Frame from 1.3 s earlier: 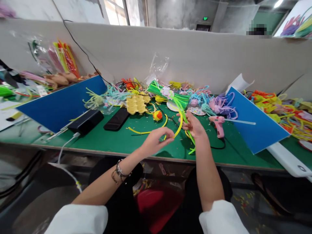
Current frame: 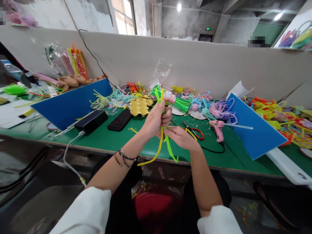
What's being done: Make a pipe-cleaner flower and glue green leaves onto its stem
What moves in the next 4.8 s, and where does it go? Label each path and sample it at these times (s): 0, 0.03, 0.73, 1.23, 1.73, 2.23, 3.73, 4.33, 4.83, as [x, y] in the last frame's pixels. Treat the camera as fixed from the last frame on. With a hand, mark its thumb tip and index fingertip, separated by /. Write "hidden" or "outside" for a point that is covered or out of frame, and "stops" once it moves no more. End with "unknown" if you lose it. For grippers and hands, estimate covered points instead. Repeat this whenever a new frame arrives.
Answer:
bunch of green and yellow pipe cleaners: [165, 130] [165, 130] [169, 134] [168, 134] [169, 134] [175, 127] [180, 134] [181, 134] [192, 129]
left hand: [168, 98]/[172, 105] [167, 97]/[172, 105] [183, 119]/[176, 133] [184, 120]/[173, 135] [184, 121]/[175, 133] [183, 127]/[187, 123] [183, 136]/[188, 138] [175, 147]/[175, 150] [159, 150]/[158, 155]
right hand: [163, 129]/[163, 137] [164, 129]/[165, 136] [182, 116]/[179, 119] [180, 119]/[179, 120] [181, 116]/[180, 120] [195, 111]/[186, 116] [188, 115]/[184, 119] [195, 111]/[189, 115] [220, 109]/[211, 112]

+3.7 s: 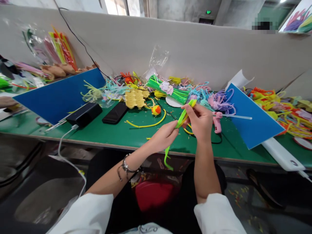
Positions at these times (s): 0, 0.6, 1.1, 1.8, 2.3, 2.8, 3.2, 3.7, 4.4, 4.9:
bunch of green and yellow pipe cleaners: [178, 125] [179, 126] [190, 120] [197, 116] [193, 115] [185, 116] [181, 119] [188, 116] [186, 116] [185, 116]
yellow pipe cleaner: [149, 126] [149, 126] [149, 126] [149, 126] [151, 128] [153, 101] [165, 105] [184, 116] hidden hidden
left hand: [181, 128]/[185, 130] [172, 139]/[173, 142] [157, 143]/[155, 147] [138, 128]/[141, 126] [136, 130]/[133, 130] [135, 95]/[130, 99] [150, 70]/[154, 79] [196, 100]/[194, 110] [198, 108]/[191, 117] [199, 109]/[189, 119]
right hand: [186, 105]/[182, 110] [193, 101]/[187, 106] [219, 98]/[210, 102] [223, 99]/[213, 104] [214, 100]/[204, 104] [200, 103]/[190, 109] [194, 105]/[182, 112] [203, 101]/[194, 101] [197, 103]/[201, 87] [202, 103]/[194, 99]

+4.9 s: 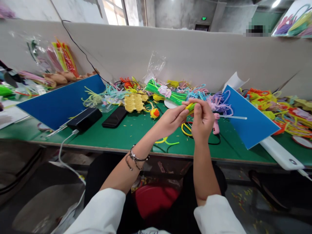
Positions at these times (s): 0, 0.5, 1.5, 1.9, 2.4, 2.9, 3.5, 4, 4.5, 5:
bunch of green and yellow pipe cleaners: [180, 118] [180, 117] [178, 116] [179, 117] [178, 116] [180, 118] [183, 115] [153, 108] [149, 110] [157, 117]
scissors with red and yellow handles: [187, 129] [187, 129] [187, 129] [187, 129] [187, 129] [187, 129] [187, 129] [187, 126] [187, 117] [166, 123]
left hand: [193, 110]/[184, 120] [193, 109]/[191, 116] [188, 106]/[181, 116] [191, 108]/[182, 119] [186, 106]/[180, 117] [191, 113]/[187, 124] [175, 120]/[169, 127] [153, 110]/[152, 117] [149, 111]/[151, 118] [157, 117]/[157, 124]
right hand: [196, 105]/[189, 101] [195, 104]/[195, 105] [190, 105]/[188, 104] [189, 106]/[189, 108] [186, 108]/[187, 107] [189, 111]/[188, 114] [206, 102]/[204, 107] [188, 129]/[188, 128] [180, 119]/[183, 120] [158, 123]/[163, 128]

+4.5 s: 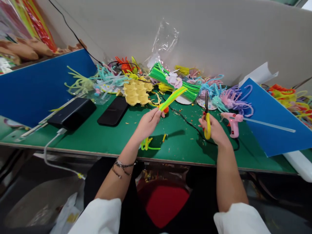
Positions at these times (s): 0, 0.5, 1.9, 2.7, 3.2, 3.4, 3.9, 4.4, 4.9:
bunch of green and yellow pipe cleaners: [162, 109] [172, 118] [171, 119] [170, 119] [167, 120] [158, 128] [162, 130] [175, 125] [174, 114]
scissors with red and yellow handles: [207, 118] [183, 126] [185, 129] [183, 130] [183, 129] [181, 128] [193, 118] [217, 117] [222, 115]
left hand: [163, 111]/[163, 118] [173, 119]/[172, 127] [170, 121]/[169, 129] [170, 121]/[169, 128] [169, 119]/[168, 127] [168, 119]/[169, 126] [174, 124]/[173, 132] [176, 125]/[173, 133] [166, 117]/[164, 125]
right hand: [198, 119]/[199, 120] [177, 129]/[178, 132] [178, 134]/[181, 137] [176, 131]/[183, 139] [175, 130]/[183, 138] [175, 130]/[183, 138] [182, 124]/[185, 123] [198, 115]/[199, 119] [213, 109]/[211, 115]

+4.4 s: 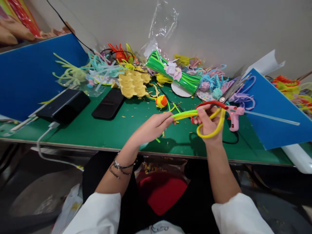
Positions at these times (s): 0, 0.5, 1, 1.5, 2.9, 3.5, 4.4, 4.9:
bunch of green and yellow pipe cleaners: [174, 118] [172, 107] [174, 99] [176, 108] [163, 112] [161, 108] [164, 110] [162, 110]
scissors with red and yellow handles: [218, 109] [224, 107] [187, 121] [189, 120] [186, 120] [192, 115] [178, 121] [174, 122]
left hand: [175, 119]/[171, 127] [164, 110]/[162, 118] [167, 106]/[165, 115] [169, 114]/[167, 122] [162, 112]/[160, 121] [162, 109]/[159, 117] [163, 116]/[164, 120] [163, 113]/[161, 118]
right hand: [198, 107]/[199, 111] [214, 101]/[212, 108] [179, 132]/[182, 130] [186, 121]/[183, 127] [179, 121]/[187, 130] [185, 118]/[185, 122] [170, 124]/[175, 129] [171, 131]/[172, 127]

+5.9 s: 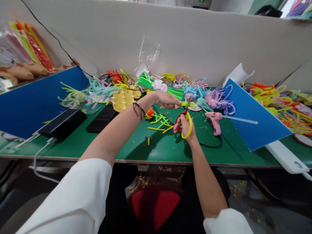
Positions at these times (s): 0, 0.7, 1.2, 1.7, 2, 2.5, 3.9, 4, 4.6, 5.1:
bunch of green and yellow pipe cleaners: [183, 104] [187, 103] [190, 105] [168, 107] [170, 121] [169, 115] [147, 114] [149, 118] [152, 122] [141, 114]
scissors with red and yellow handles: [186, 118] [191, 120] [195, 118] [198, 125] [200, 129] stops
left hand: [188, 105]/[177, 108] [191, 105]/[179, 104] [194, 108]/[183, 105] [172, 108]/[174, 105] [175, 124]/[175, 123] [164, 126]/[166, 116] [142, 120]/[148, 122] [146, 123]/[152, 128] [144, 127]/[144, 128] [146, 123]/[150, 129]
right hand: [180, 113]/[178, 122] [186, 113]/[184, 124] [197, 110]/[187, 121] [197, 124]/[199, 125] [182, 117]/[178, 115] [164, 108]/[162, 117] [154, 129]/[156, 122] [155, 131]/[154, 124] [165, 123]/[160, 124] [153, 132]/[150, 129]

